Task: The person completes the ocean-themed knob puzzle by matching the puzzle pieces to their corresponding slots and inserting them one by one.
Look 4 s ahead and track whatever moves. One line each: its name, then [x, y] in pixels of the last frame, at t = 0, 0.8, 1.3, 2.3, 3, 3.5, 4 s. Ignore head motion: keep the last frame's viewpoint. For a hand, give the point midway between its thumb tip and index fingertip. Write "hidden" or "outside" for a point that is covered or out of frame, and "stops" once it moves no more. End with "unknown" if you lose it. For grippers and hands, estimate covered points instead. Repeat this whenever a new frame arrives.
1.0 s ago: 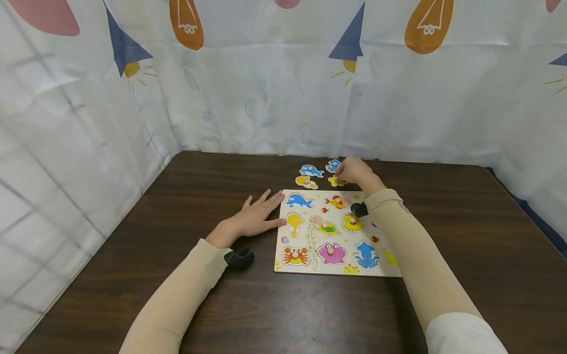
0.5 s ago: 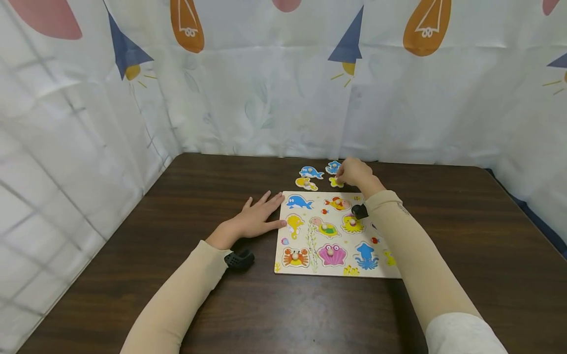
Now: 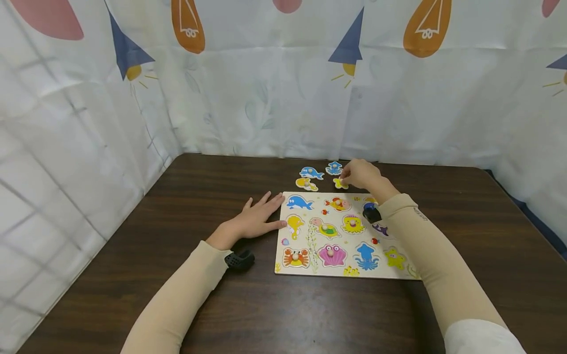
yellow starfish puzzle piece: [340, 183] [346, 192] [356, 201] [384, 216] [392, 248] [394, 257] [395, 258]
right hand: [333, 183] [341, 193] [351, 201] [379, 219] [386, 251] [388, 260] [387, 262]

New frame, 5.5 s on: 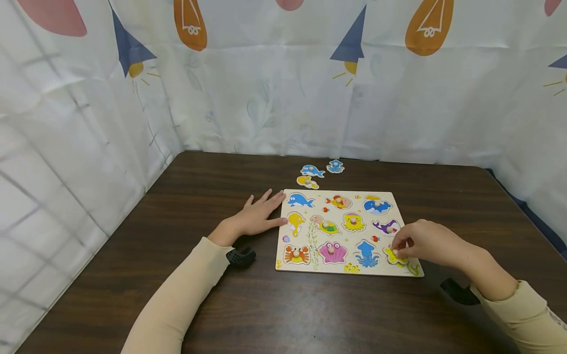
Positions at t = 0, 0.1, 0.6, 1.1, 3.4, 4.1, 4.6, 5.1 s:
yellow starfish puzzle piece: [395, 256] [395, 256] [395, 256] [393, 253] [392, 248] [391, 243] [393, 251] [393, 252]
right hand: [388, 259] [388, 259] [387, 259] [387, 256] [384, 253] [385, 247] [386, 255] [384, 255]

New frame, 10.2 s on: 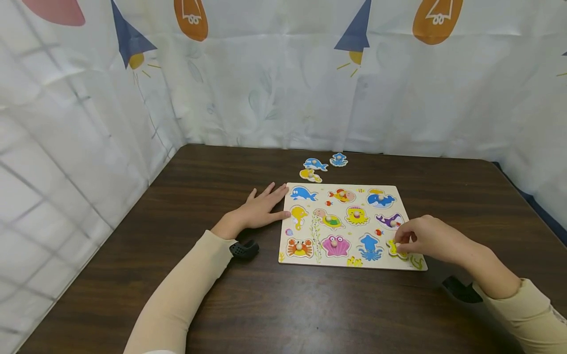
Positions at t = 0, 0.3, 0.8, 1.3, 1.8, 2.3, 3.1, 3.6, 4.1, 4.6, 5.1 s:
right hand: [390, 253] [389, 254] [391, 255] [391, 255] [388, 224] [344, 178] [305, 174] [301, 177] [300, 176] [298, 176] [301, 191]

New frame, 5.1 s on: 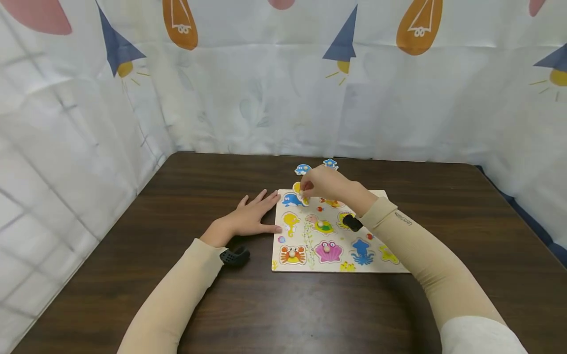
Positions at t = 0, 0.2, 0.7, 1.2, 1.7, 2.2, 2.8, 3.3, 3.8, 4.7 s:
yellow seahorse puzzle piece: [300, 193] [301, 200] [297, 214] [291, 224] stops
right hand: [293, 197] [293, 205] [289, 217] [283, 225] [280, 226] [281, 227] [286, 205] [301, 168] stops

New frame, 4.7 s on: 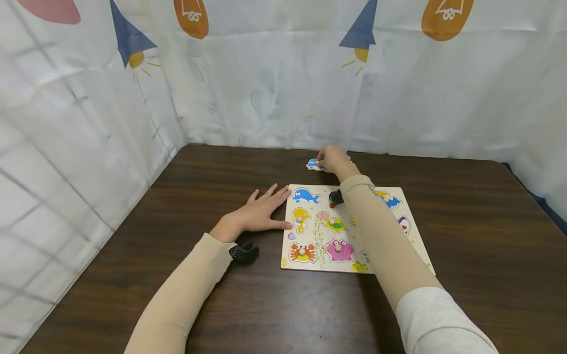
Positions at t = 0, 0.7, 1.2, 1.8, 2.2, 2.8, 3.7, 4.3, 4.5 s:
blue dolphin puzzle piece: [316, 165] [323, 161] [323, 168] [315, 184] [307, 193] stops
right hand: [310, 163] [316, 157] [314, 167] [308, 183] [299, 192] stops

